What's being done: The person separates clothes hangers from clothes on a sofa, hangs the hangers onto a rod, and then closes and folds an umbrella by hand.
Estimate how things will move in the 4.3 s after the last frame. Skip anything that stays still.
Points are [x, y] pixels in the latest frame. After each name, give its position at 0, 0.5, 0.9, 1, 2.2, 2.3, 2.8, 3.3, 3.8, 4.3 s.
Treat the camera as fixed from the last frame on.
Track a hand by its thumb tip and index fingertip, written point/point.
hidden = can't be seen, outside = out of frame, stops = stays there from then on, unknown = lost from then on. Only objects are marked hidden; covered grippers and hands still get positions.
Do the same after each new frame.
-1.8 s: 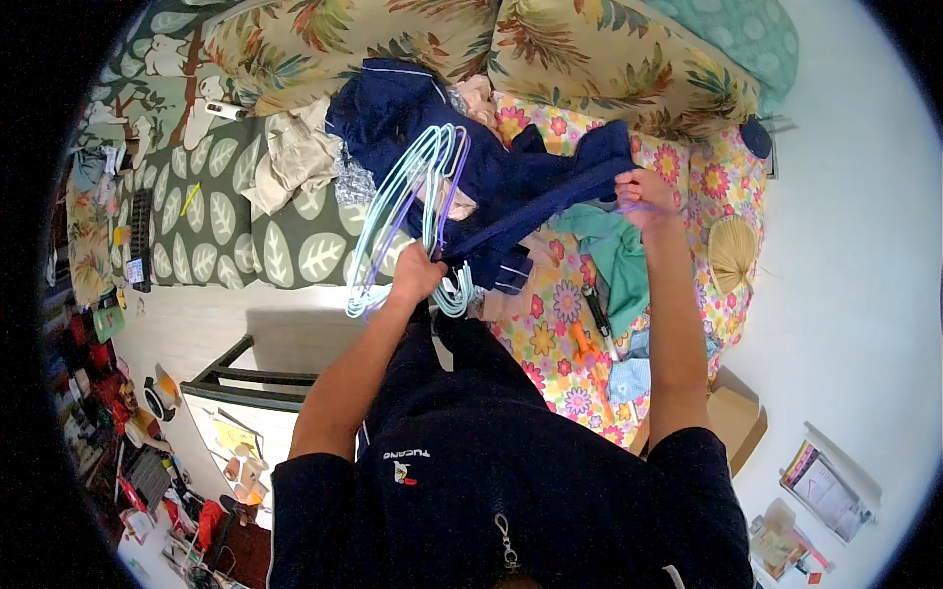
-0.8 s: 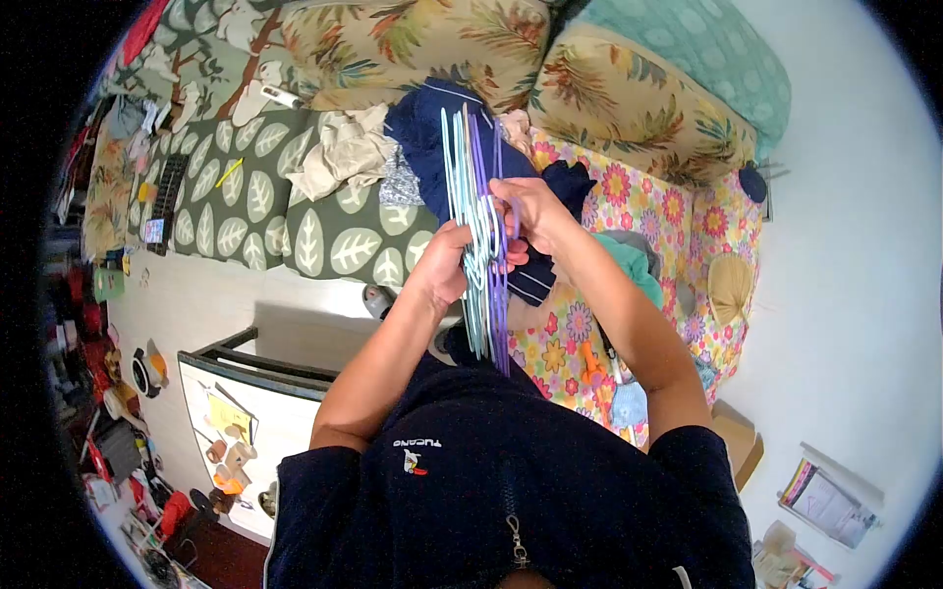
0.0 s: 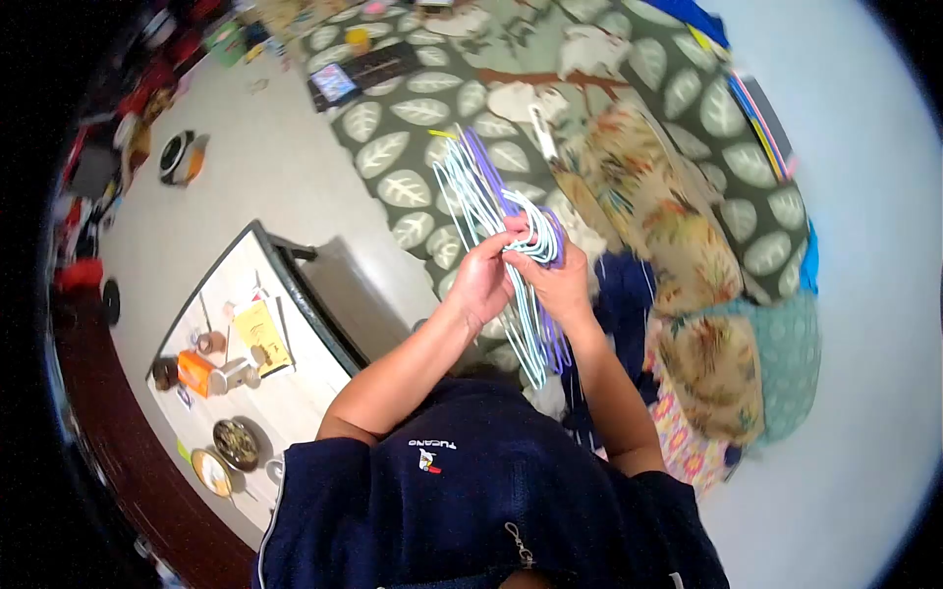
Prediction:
bunch of light blue and purple hangers: [504, 250] [362, 142] [219, 118] [188, 116] hidden hidden hidden hidden hidden hidden
left hand: [509, 230]/[529, 228] [354, 148]/[373, 134] [218, 114]/[228, 104] [194, 102]/[201, 95] unknown
right hand: [506, 260]/[519, 223] [345, 157]/[345, 113] [271, 150]/[273, 110] [245, 132]/[249, 113] [147, 40]/[156, 35] unknown

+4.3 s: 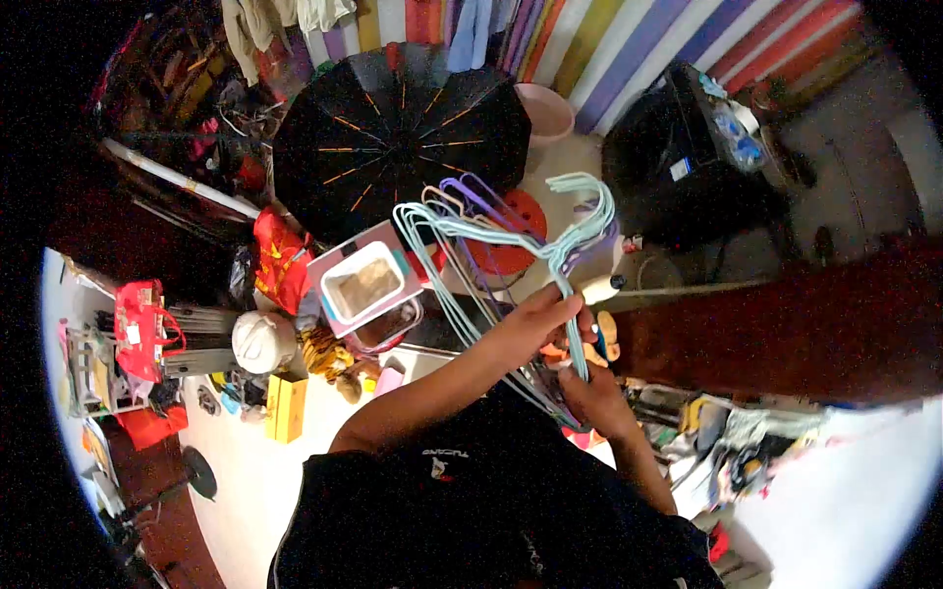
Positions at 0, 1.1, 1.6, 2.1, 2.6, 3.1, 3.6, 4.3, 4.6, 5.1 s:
bunch of light blue and purple hangers: [508, 280] outside outside outside outside outside stops
maroon umbrella with black lining: [402, 147] [402, 147] [402, 147] [402, 147] [402, 147] [402, 147] [402, 147] [394, 137] [388, 117] [360, 101]
left hand: [574, 298]/[584, 306] [417, 63]/[433, 65] [380, 114]/[392, 113] [439, 99]/[441, 100] [432, 96]/[439, 97] [419, 117]/[428, 117] [428, 107]/[436, 107] [423, 126]/[434, 124] [419, 97]/[430, 95] [431, 58]/[437, 57]
right hand: [563, 372]/[562, 380] outside outside outside outside outside outside [390, 64]/[392, 66] [421, 33]/[419, 38] [465, 36]/[458, 36]

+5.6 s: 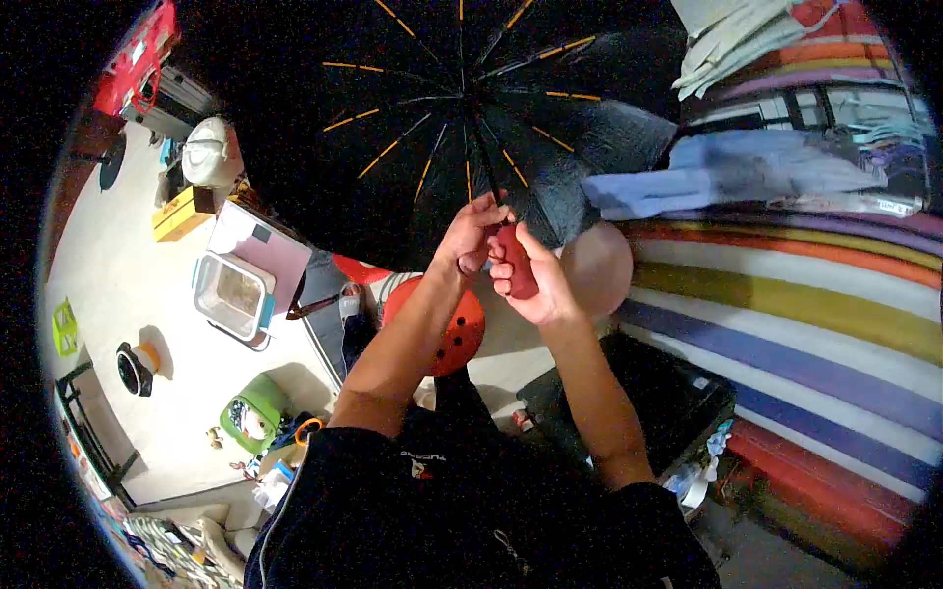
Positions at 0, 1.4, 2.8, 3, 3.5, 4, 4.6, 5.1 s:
maroon umbrella with black lining: [466, 100] outside [457, 52] [466, 75] [466, 76] [453, 120] [431, 224] [432, 247]
left hand: [501, 206]/[506, 199] outside [415, 135]/[453, 166] [414, 179]/[447, 212] [413, 195]/[442, 225] [413, 244]/[432, 274] [411, 352]/[436, 368] [321, 422]/[338, 418]
right hand: [523, 225]/[497, 237] [482, 425]/[424, 351] [390, 412]/[390, 397] [408, 391]/[400, 384] [456, 141]/[412, 191] [444, 199]/[423, 244] [432, 326]/[435, 318] [437, 351]/[436, 334]

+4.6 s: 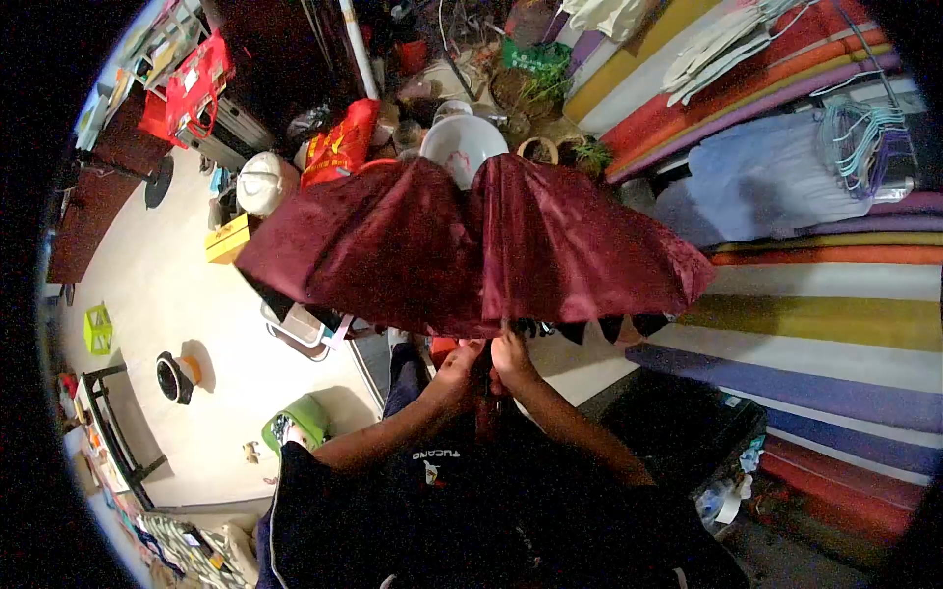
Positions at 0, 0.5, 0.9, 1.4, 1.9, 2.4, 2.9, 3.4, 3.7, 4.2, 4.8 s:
maroon umbrella with black lining: [480, 253] [481, 274] [471, 290] [510, 294] [514, 295] [495, 297] [500, 324] [498, 341] [498, 344] [510, 329] [487, 318]
left hand: [475, 339]/[494, 354] [396, 392]/[409, 394] [418, 128]/[412, 124] [520, 210]/[525, 185] [513, 202]/[513, 200] [500, 201]/[490, 195] [510, 242]/[505, 240] [526, 258]/[518, 250] [535, 266]/[532, 256] [540, 243]/[533, 231] [563, 229]/[540, 228]
right hand: [489, 327]/[489, 325] [489, 358]/[488, 344] [487, 375]/[488, 362] [478, 390]/[475, 392] [467, 402]/[480, 413] [445, 388]/[454, 392] [464, 395]/[463, 397] [574, 383]/[557, 369] [497, 249]/[499, 248] [519, 227]/[518, 218] [511, 292]/[522, 267]

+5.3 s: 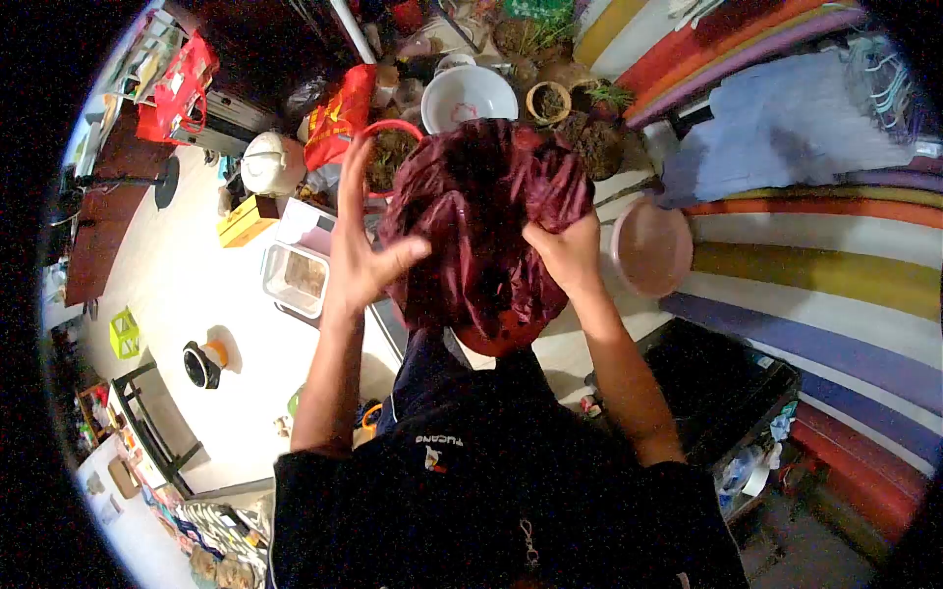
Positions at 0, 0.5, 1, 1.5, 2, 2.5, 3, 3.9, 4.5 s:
maroon umbrella with black lining: [486, 228] [479, 244] [494, 261] [529, 270] [489, 298] [433, 411] [385, 468] [195, 486] [158, 459]
left hand: [445, 254]/[381, 150] [476, 318]/[465, 227] [489, 303]/[472, 225] [475, 327]/[468, 185] [465, 370]/[463, 271] [442, 450]/[434, 390] [406, 502]/[387, 446] [215, 504]/[206, 481] [186, 476]/[178, 459]
right hand: [526, 224]/[536, 195] [468, 291]/[483, 218] [479, 338]/[485, 241] [504, 302]/[536, 222] [430, 314]/[468, 252] [482, 465]/[496, 348] [396, 488]/[387, 453] [193, 485]/[188, 470] [132, 425]/[130, 430]

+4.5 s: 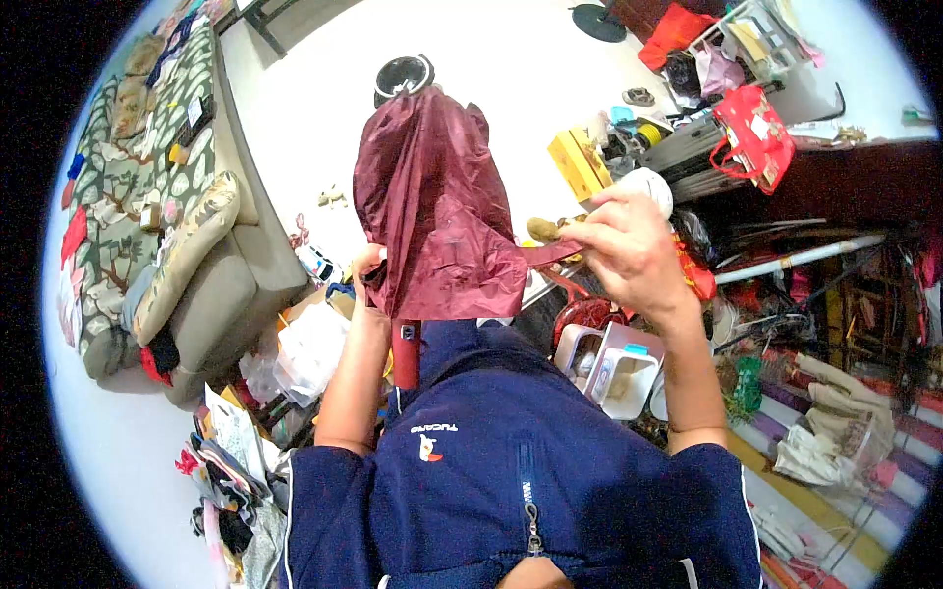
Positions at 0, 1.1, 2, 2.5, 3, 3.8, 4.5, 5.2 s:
maroon umbrella with black lining: [430, 214] outside outside outside outside outside hidden hidden
left hand: [377, 252]/[401, 221] outside outside outside outside outside unknown
right hand: [586, 252]/[573, 234] outside outside outside outside unknown

